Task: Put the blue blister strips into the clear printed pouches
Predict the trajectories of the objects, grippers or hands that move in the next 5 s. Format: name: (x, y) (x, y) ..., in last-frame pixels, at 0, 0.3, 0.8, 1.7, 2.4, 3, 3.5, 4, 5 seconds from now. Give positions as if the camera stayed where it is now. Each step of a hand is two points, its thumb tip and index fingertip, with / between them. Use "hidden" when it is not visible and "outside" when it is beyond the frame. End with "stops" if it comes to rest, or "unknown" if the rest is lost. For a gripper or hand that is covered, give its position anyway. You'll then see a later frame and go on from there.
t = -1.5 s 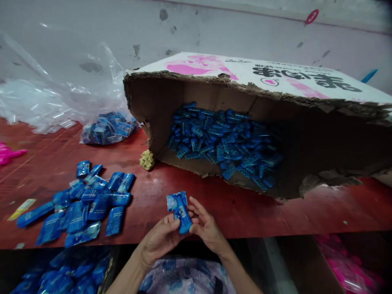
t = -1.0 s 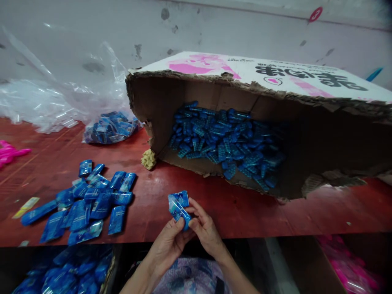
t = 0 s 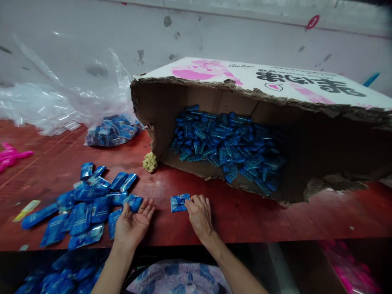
blue printed pouch: (179, 203) (179, 203) (179, 215) (187, 218) (180, 221) (171, 218) (170, 217) (170, 216) (169, 210)
blue blister strip: hidden hidden hidden hidden (226, 189) (214, 201) hidden hidden (207, 195)
left hand: (132, 204)/(140, 200) (139, 206)/(145, 203) (183, 210)/(183, 210) (186, 211)/(187, 220) (177, 212)/(181, 222) (169, 210)/(176, 221) (170, 211)/(178, 220) (169, 211)/(177, 221) (169, 206)/(172, 216)
right hand: (189, 203)/(186, 205) (193, 206)/(190, 207) (187, 212)/(187, 204) (209, 193)/(209, 200) (224, 191)/(226, 182) (211, 203)/(217, 196) unknown

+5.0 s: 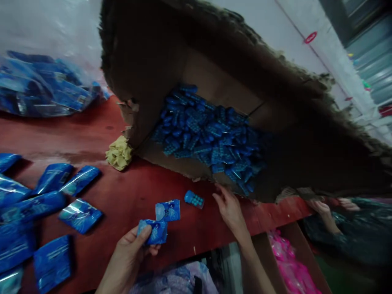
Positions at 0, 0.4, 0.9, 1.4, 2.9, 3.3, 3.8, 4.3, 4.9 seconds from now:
blue printed pouch: (153, 232) (156, 230) (155, 229) (162, 238) (174, 242) (180, 257) (179, 253) (33, 227) (33, 227)
blue blister strip: (194, 199) (194, 199) (202, 195) (187, 227) (180, 235) (179, 256) (179, 250) hidden hidden
left hand: (154, 226)/(156, 238) (156, 226)/(156, 232) (156, 226)/(156, 232) (162, 231)/(163, 242) (172, 238)/(173, 234) (177, 250)/(184, 232) (175, 245)/(178, 238) (115, 243)/(122, 230) (159, 230)/(150, 215)
right hand: (215, 195)/(212, 185) (217, 200)/(212, 192) (200, 201)/(196, 189) (196, 232)/(195, 214) (183, 253)/(188, 237) (192, 271)/(193, 220) (189, 258)/(184, 226) (177, 212)/(172, 213) (181, 224)/(173, 222)

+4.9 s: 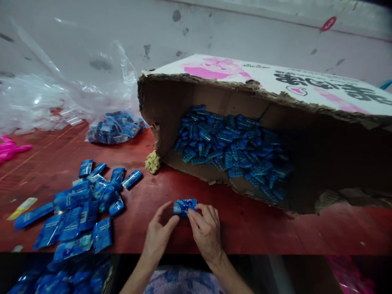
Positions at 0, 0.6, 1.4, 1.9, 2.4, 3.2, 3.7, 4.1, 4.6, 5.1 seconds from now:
blue printed pouch: (184, 207) (188, 212) (188, 216) (189, 215) (190, 218) (190, 220) (191, 224) (190, 219) (188, 224) (189, 224)
blue blister strip: hidden hidden hidden (229, 189) (211, 214) (194, 229) (194, 233) (196, 223) (193, 232) (193, 229)
left hand: (175, 214)/(170, 204) (188, 208)/(189, 210) (186, 213)/(184, 222) (186, 214)/(186, 225) (185, 216)/(189, 227) (187, 220)/(192, 219) (192, 229)/(194, 230) (192, 222)/(196, 220) (189, 226)/(194, 217) (192, 225)/(197, 224)
right hand: (193, 214)/(187, 212) (194, 210)/(191, 215) (235, 177)/(230, 171) (230, 192)/(229, 177) (215, 221)/(218, 202) (200, 231)/(201, 218) (201, 235)/(196, 213) (199, 230)/(197, 217) (191, 243)/(202, 208) (194, 242)/(198, 209)

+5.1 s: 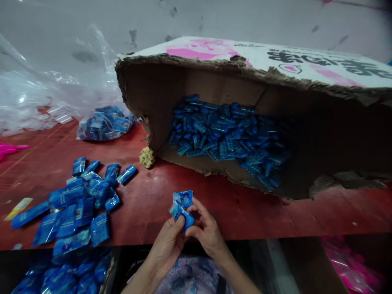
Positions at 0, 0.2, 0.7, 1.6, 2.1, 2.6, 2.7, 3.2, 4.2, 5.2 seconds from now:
blue printed pouch: (181, 215) (169, 211) (107, 194) stops
blue printed pouch: hidden hidden (182, 198) (183, 200) (184, 200) (183, 202) (182, 202) (179, 203) (179, 205) (183, 213)
blue blister strip: hidden hidden hidden hidden hidden (205, 197) (202, 202) (195, 211) (193, 214) (188, 220)
left hand: (186, 216)/(191, 215) (168, 207)/(173, 207) (145, 211)/(149, 211) (187, 202)/(187, 207) (186, 203)/(184, 208) (180, 204)/(180, 209) (180, 203)/(180, 208) (177, 203)/(179, 207) (180, 205)/(183, 205) (187, 219)/(192, 214)
right hand: (188, 232)/(192, 200) (184, 225)/(187, 200) (190, 198)/(186, 200) (190, 200)/(188, 210) (220, 152)/(222, 146) (205, 198)/(200, 184) (201, 206)/(197, 191) (196, 218)/(193, 201) (186, 221)/(189, 205) (191, 232)/(189, 198)

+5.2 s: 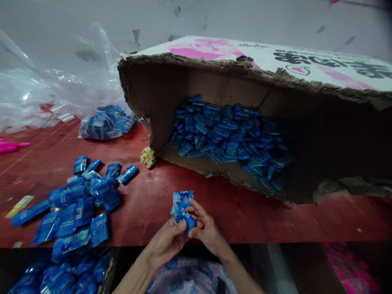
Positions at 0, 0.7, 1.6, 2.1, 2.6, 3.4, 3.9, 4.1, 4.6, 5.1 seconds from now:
blue printed pouch: (183, 216) (132, 187) stops
blue printed pouch: hidden (183, 198) (184, 202) (184, 204) (183, 206) (181, 208) (177, 209) (176, 209) (176, 209) (181, 213)
blue blister strip: hidden hidden hidden hidden (240, 174) (202, 210) (200, 214) (198, 214) (196, 218) (189, 223)
left hand: (187, 222)/(193, 216) (146, 206)/(155, 200) (192, 207)/(189, 207) unknown
right hand: (191, 235)/(190, 200) (190, 201)/(187, 202) (192, 203)/(190, 207) (230, 175)/(229, 169) (243, 173)/(244, 165) (209, 209)/(209, 201) (204, 214)/(205, 207) (201, 217)/(204, 209) (199, 219)/(201, 212) (191, 230)/(191, 207)

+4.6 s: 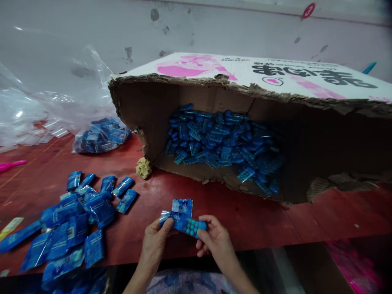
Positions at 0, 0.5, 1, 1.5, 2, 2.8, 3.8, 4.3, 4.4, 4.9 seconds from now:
blue printed pouch: (173, 220) (178, 224) (181, 231) (169, 225) (126, 199) stops
blue blister strip: (194, 228) (186, 234) (185, 240) hidden hidden hidden hidden hidden hidden hidden
blue printed pouch: hidden hidden hidden (182, 207) (182, 207) (183, 212) (182, 215) (180, 216) (179, 217) (178, 219)
blue blister strip: hidden hidden hidden hidden hidden hidden (243, 180) (199, 218) (198, 217) (193, 226)
left hand: (174, 219)/(175, 221) (176, 221)/(183, 214) (179, 230)/(186, 223) (166, 220)/(172, 218) (163, 222)/(165, 220) (187, 213)/(186, 219) (182, 219)/(180, 223) (177, 217)/(178, 220) (176, 219)/(177, 221) (180, 219)/(180, 219)
right hand: (196, 228)/(199, 221) (189, 241)/(188, 217) (187, 256)/(187, 211) (185, 237)/(185, 212) (192, 209)/(188, 211) (191, 215)/(188, 219) (242, 179)/(246, 172) (205, 213)/(201, 206) (204, 213)/(201, 206) (193, 233)/(192, 219)

